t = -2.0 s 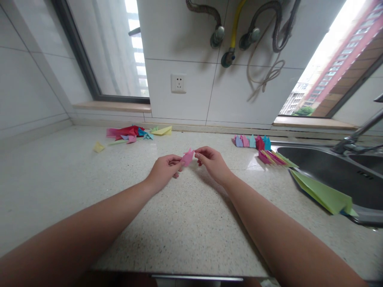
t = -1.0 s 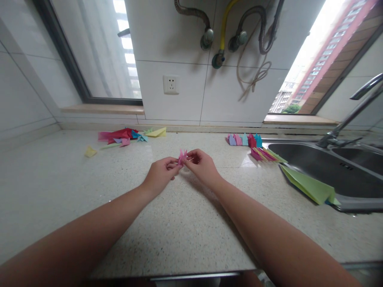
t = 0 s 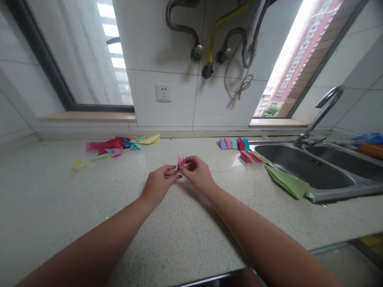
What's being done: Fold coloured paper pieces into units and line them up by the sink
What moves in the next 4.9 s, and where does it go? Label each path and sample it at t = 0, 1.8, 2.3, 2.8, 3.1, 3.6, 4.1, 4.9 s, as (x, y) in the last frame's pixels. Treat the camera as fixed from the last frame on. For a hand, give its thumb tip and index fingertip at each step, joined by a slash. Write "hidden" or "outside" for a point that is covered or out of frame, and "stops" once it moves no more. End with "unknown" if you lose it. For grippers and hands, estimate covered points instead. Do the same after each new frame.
pink folded paper piece: (180, 163) (237, 142) stops
left hand: (180, 175)/(178, 167) (180, 176)/(180, 178) stops
right hand: (180, 167)/(184, 162) (235, 145)/(239, 146) unknown

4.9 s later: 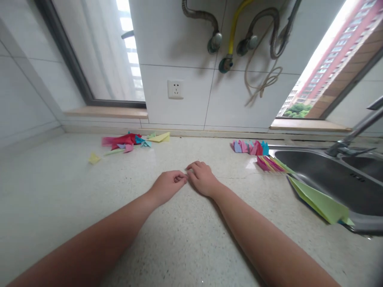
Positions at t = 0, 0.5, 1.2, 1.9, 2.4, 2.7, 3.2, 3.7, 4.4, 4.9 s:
small yellow folded paper piece: (94, 159) (94, 159) (96, 157) (166, 163) (189, 189) (191, 187) (187, 191) (187, 190) (188, 188) (189, 185)
left hand: (187, 180)/(189, 182) (181, 179)/(185, 177) (102, 162)/(97, 152) (160, 166)/(165, 155) (188, 195)/(192, 183) (187, 193)/(189, 180) (189, 197)/(191, 182) (188, 191)/(189, 184) (189, 188)/(190, 183) (188, 185)/(187, 188)
right hand: (189, 172)/(187, 171) (190, 175)/(187, 172) (190, 173)/(187, 171) (191, 173)/(187, 169) (201, 190)/(194, 181) (195, 191)/(194, 185) (195, 191)/(193, 188) (196, 188)/(195, 188) (190, 189)/(193, 189) (191, 183)/(194, 189)

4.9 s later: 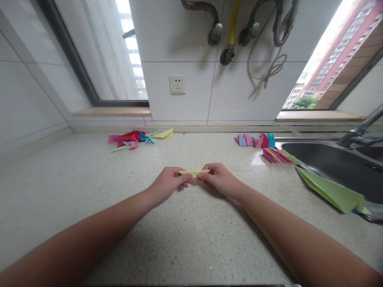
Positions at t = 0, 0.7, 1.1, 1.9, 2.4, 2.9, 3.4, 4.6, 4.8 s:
small yellow folded paper piece: (194, 173) (194, 175) (194, 176) (194, 174) (195, 177) (190, 178) (189, 179) (193, 176) (193, 176)
left hand: (193, 176)/(193, 180) (194, 177)/(192, 181) (194, 177)/(192, 181) (191, 176)/(193, 174) (193, 179)/(195, 176) (192, 179)/(194, 180) (191, 180)/(194, 180) stops
right hand: (196, 174)/(199, 181) (194, 176)/(198, 178) (194, 176)/(200, 179) (199, 173)/(199, 171) (200, 180)/(199, 180) (198, 181)/(196, 180) stops

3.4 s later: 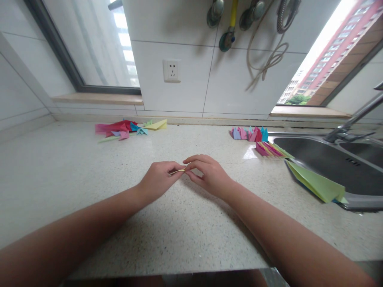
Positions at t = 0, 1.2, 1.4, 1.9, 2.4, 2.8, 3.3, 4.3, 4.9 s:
small yellow folded paper piece: (181, 171) (186, 168) (186, 167) (184, 167) (184, 168) (185, 171) (185, 172) (182, 164) (181, 161)
left hand: (184, 172)/(187, 171) (179, 174)/(185, 172) (182, 173)/(185, 172) (180, 169)/(179, 168) (182, 168)/(183, 166) (182, 172)/(181, 174) (182, 174)/(179, 176) (182, 167)/(177, 159) (182, 167)/(184, 158)
right hand: (189, 173)/(186, 172) (191, 171)/(189, 172) (192, 170)/(189, 173) (188, 169)/(186, 171) (190, 169)/(188, 171) (188, 173)/(187, 172) (189, 173)/(189, 176) (195, 167)/(194, 170) (189, 167)/(187, 166)

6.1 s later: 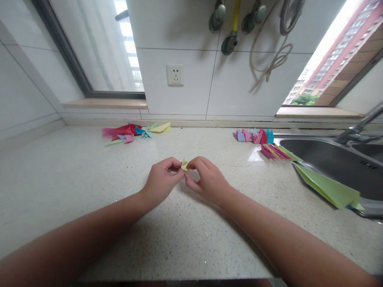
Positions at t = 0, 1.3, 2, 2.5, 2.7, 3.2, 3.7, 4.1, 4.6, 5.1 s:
small yellow folded paper piece: (184, 165) (190, 170) (192, 171) (192, 173) (192, 174) (191, 172) (186, 161) (185, 164) (183, 159) (185, 158)
left hand: (185, 170)/(186, 170) (190, 172)/(188, 171) (191, 170)/(189, 171) (192, 171)/(191, 173) (192, 171)/(191, 172) (189, 168)/(188, 170) (187, 166)/(186, 164) (189, 170)/(187, 166) (185, 165)/(184, 161) (186, 165)/(185, 162)
right hand: (189, 173)/(189, 172) (192, 174)/(193, 177) (191, 167)/(194, 169) (193, 167)/(194, 170) (193, 165)/(195, 167) (194, 165)/(196, 165) (193, 171)/(194, 172) (194, 173)/(193, 175) (199, 170)/(198, 171) (201, 164)/(200, 165)

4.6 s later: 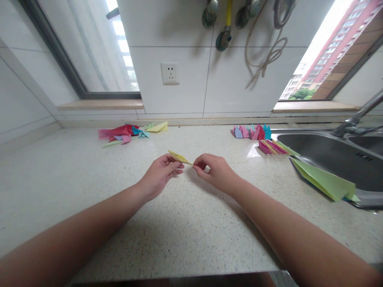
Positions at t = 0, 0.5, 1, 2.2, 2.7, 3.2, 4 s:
small yellow folded paper piece: (180, 158) (181, 156) (188, 154) (230, 134) (267, 144) (263, 147) (263, 149)
left hand: (181, 163)/(180, 159) (182, 163)/(182, 161) (184, 166)/(183, 165) (177, 158)/(180, 160) (183, 167)/(184, 172) (185, 171)/(184, 177) (185, 173)/(185, 178)
right hand: (196, 168)/(195, 169) (198, 161)/(197, 163) (199, 158)/(202, 163) (242, 143)/(243, 148) (273, 150)/(273, 155) (269, 153)/(269, 157) (267, 154)/(269, 156)

